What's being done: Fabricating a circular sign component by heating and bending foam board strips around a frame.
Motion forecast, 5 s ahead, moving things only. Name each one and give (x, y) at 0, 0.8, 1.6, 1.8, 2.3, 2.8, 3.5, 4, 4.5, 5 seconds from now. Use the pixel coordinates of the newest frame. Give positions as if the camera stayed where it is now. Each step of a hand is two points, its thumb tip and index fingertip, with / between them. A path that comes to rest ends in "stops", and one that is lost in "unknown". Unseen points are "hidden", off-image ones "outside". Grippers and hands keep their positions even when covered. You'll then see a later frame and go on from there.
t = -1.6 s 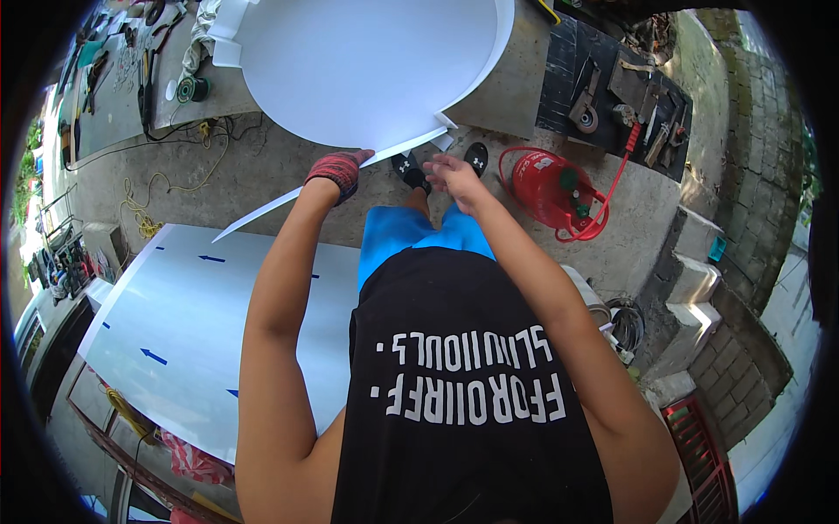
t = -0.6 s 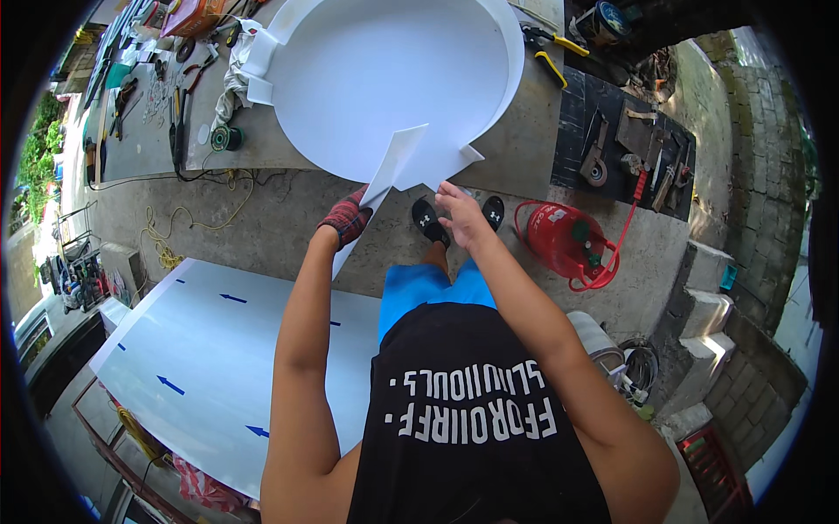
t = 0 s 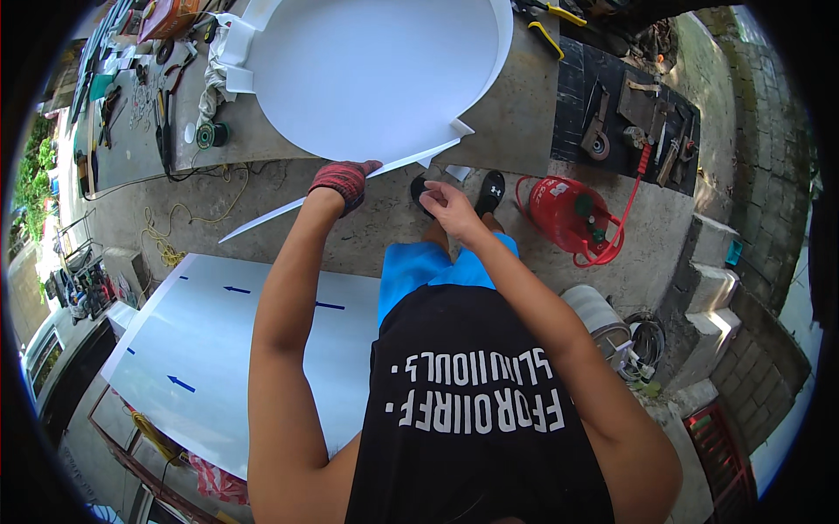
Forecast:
long white foam board strip: (343, 183) (347, 203) (307, 183) (306, 173) (311, 151) (318, 156) (319, 164) (299, 169) (287, 191) (313, 234)
round white sign frame: (378, 63) (378, 63) (379, 64) (391, 62) (392, 54) (393, 58) (395, 66) (398, 45) (379, 32) (379, 32)
left hand: (352, 186)/(375, 166) (353, 205)/(374, 182) (344, 173)/(347, 161) (341, 171)/(348, 159) (350, 144)/(354, 139) (365, 150)/(381, 139) (358, 158)/(378, 146) (353, 157)/(355, 153) (365, 172)/(368, 170) (363, 212)/(361, 200)
right hand: (420, 198)/(425, 185) (427, 198)/(421, 192) (481, 117)/(491, 109) (480, 115)/(491, 108) (471, 108)/(482, 102) (472, 110)/(475, 101) (468, 114)/(480, 111) (466, 113)/(477, 110) (388, 185)/(379, 166) (373, 194)/(377, 196)

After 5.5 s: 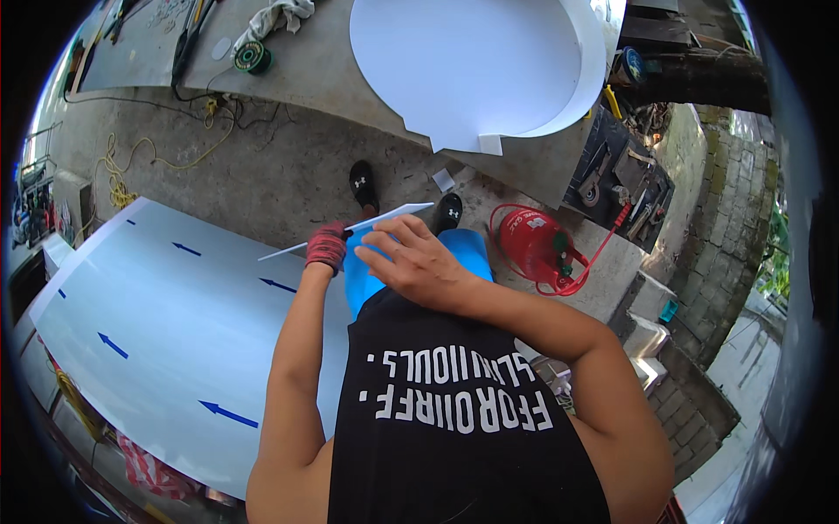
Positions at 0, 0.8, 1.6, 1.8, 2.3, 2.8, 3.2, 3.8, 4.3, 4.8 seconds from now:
long white foam board strip: (349, 229) (296, 226) (307, 264) (310, 265) (310, 290) (285, 311) (275, 262) (321, 120) (348, 116) (348, 117)
small white foam square: (443, 179) (443, 179) (450, 181) (450, 181) (394, 190) (333, 155) (313, 81) (297, 89) stops
left hand: (348, 234)/(350, 228) (309, 234)/(303, 236) (308, 269)/(303, 270) (310, 271)/(306, 271) (320, 294)/(318, 293) (298, 326)/(294, 326) (265, 304)/(259, 289) (360, 128)/(359, 126) (380, 124)/(384, 121) (375, 123)/(393, 122)
right hand: (378, 260)/(373, 245) (444, 201)/(451, 195) (445, 186)/(462, 173) (445, 187)/(462, 173) (410, 190)/(401, 187) (339, 158)/(345, 139) (324, 74)/(343, 60) (532, 125)/(530, 116) (504, 165)/(510, 154) (523, 144)/(528, 128)

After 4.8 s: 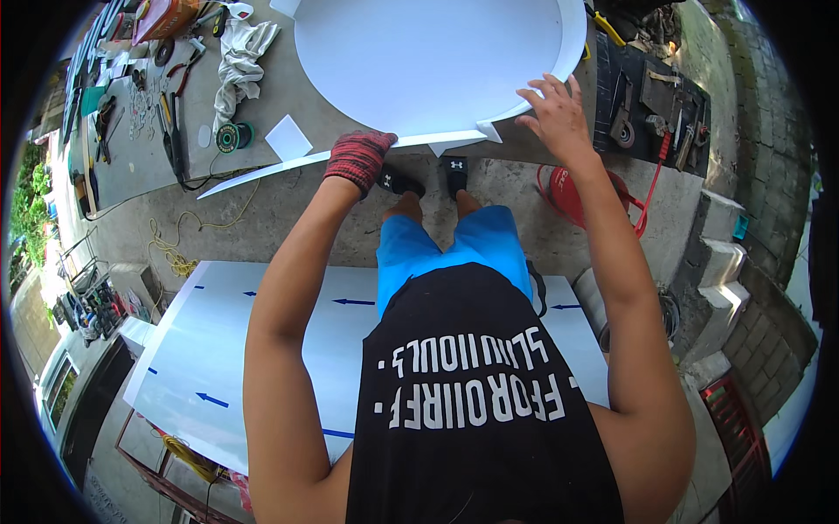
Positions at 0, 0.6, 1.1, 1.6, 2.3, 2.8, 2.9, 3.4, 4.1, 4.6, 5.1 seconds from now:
long white foam board strip: (343, 153) (327, 153) (322, 155) (322, 158) (323, 157) (320, 161) (318, 163) (314, 156) (322, 159) (308, 150) (307, 149)
round white sign frame: (438, 46) (441, 52) (443, 51) (444, 54) (455, 64) (457, 67) (456, 65) (450, 41) (448, 28) (463, 22) (460, 25)
left hand: (371, 148)/(389, 138) (355, 151)/(373, 140) (357, 153)/(370, 144) (363, 156)/(371, 149) (367, 154)/(372, 145) (367, 154)/(372, 146) (366, 154)/(371, 147) (370, 150)/(376, 146) (360, 159)/(364, 157) (331, 147)/(342, 139) (305, 148)/(320, 137)
right hand: (525, 113)/(524, 94) (506, 128)/(515, 126) (500, 130)/(505, 122) (489, 141)/(463, 126) (467, 140)/(455, 134) (463, 145)/(452, 140) (461, 147)/(452, 141) (426, 131)/(423, 107) (525, 138)/(526, 137) (501, 139)/(498, 127) (522, 167)/(528, 153)

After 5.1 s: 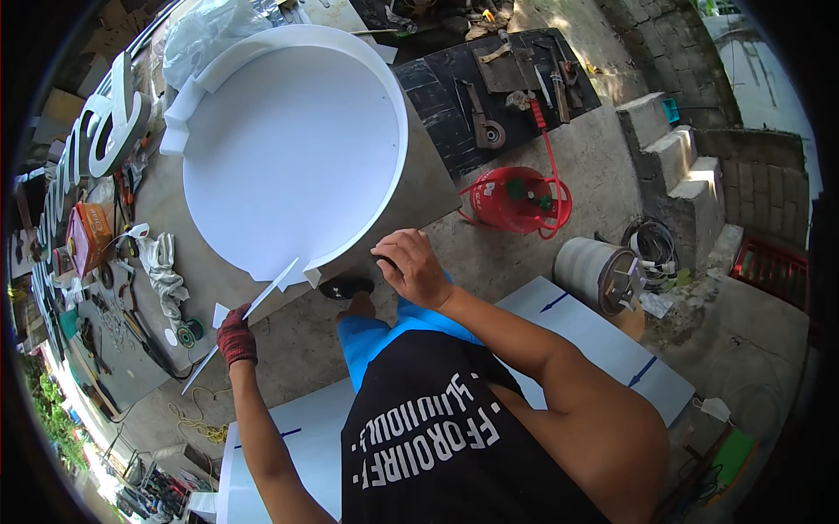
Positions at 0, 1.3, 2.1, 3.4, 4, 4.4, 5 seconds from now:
long white foam board strip: (244, 318) (236, 316) (238, 299) (247, 290) (238, 307) (245, 326) (229, 314)
round white sign frame: (291, 151) (291, 151) (300, 161) (307, 165) (280, 157) stops
green wire spool: (189, 333) (189, 333) (189, 333) (189, 333) (189, 333) (189, 333) (176, 318)
left hand: (242, 318)/(248, 305) (265, 304)/(266, 301) (261, 295)/(262, 290) (271, 272)/(254, 292) (279, 283)/(258, 299) (291, 297)/(275, 312) (288, 290)/(268, 306)
right hand: (382, 261)/(377, 249) (271, 280)/(268, 277) (304, 281)/(301, 275) (310, 251)/(311, 247) (228, 283)/(213, 287) (254, 306)/(231, 330) (188, 310)/(170, 322)

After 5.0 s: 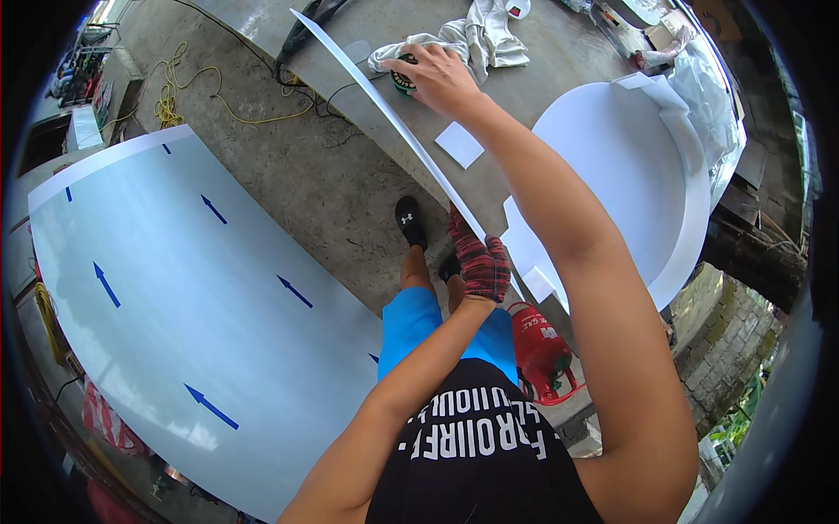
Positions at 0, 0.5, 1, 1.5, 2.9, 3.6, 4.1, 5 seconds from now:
long white foam board strip: (419, 151) (465, 165) (483, 191) (490, 199) (507, 248) stops
left hand: (488, 239)/(458, 214) (501, 219)/(469, 181) (503, 216)/(472, 181) (502, 213)/(470, 180) (482, 207)/(476, 202) stops
right hand: (410, 85)/(387, 57) (528, 132)/(537, 100) (548, 285)/(543, 270) (544, 286)/(536, 271) (533, 283)/(525, 269) stops

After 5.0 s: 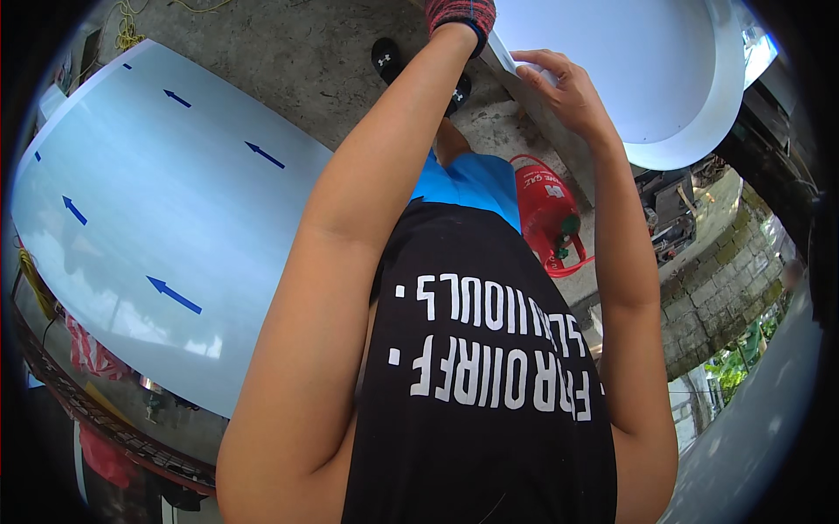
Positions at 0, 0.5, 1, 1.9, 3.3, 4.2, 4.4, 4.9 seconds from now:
long white foam board strip: (499, 51) (502, 52) (503, 53) (497, 48) outside outside outside outside
left hand: outside/(455, 0) outside/(461, 0) (466, 2)/(457, 2) outside/(452, 0) outside outside outside outside
right hand: (520, 69)/(514, 56) (523, 68)/(516, 57) (517, 76)/(515, 56) (517, 66)/(499, 45) (534, 62)/(520, 29) (552, 10)/(577, 18) (538, 3)/(563, 8) outside

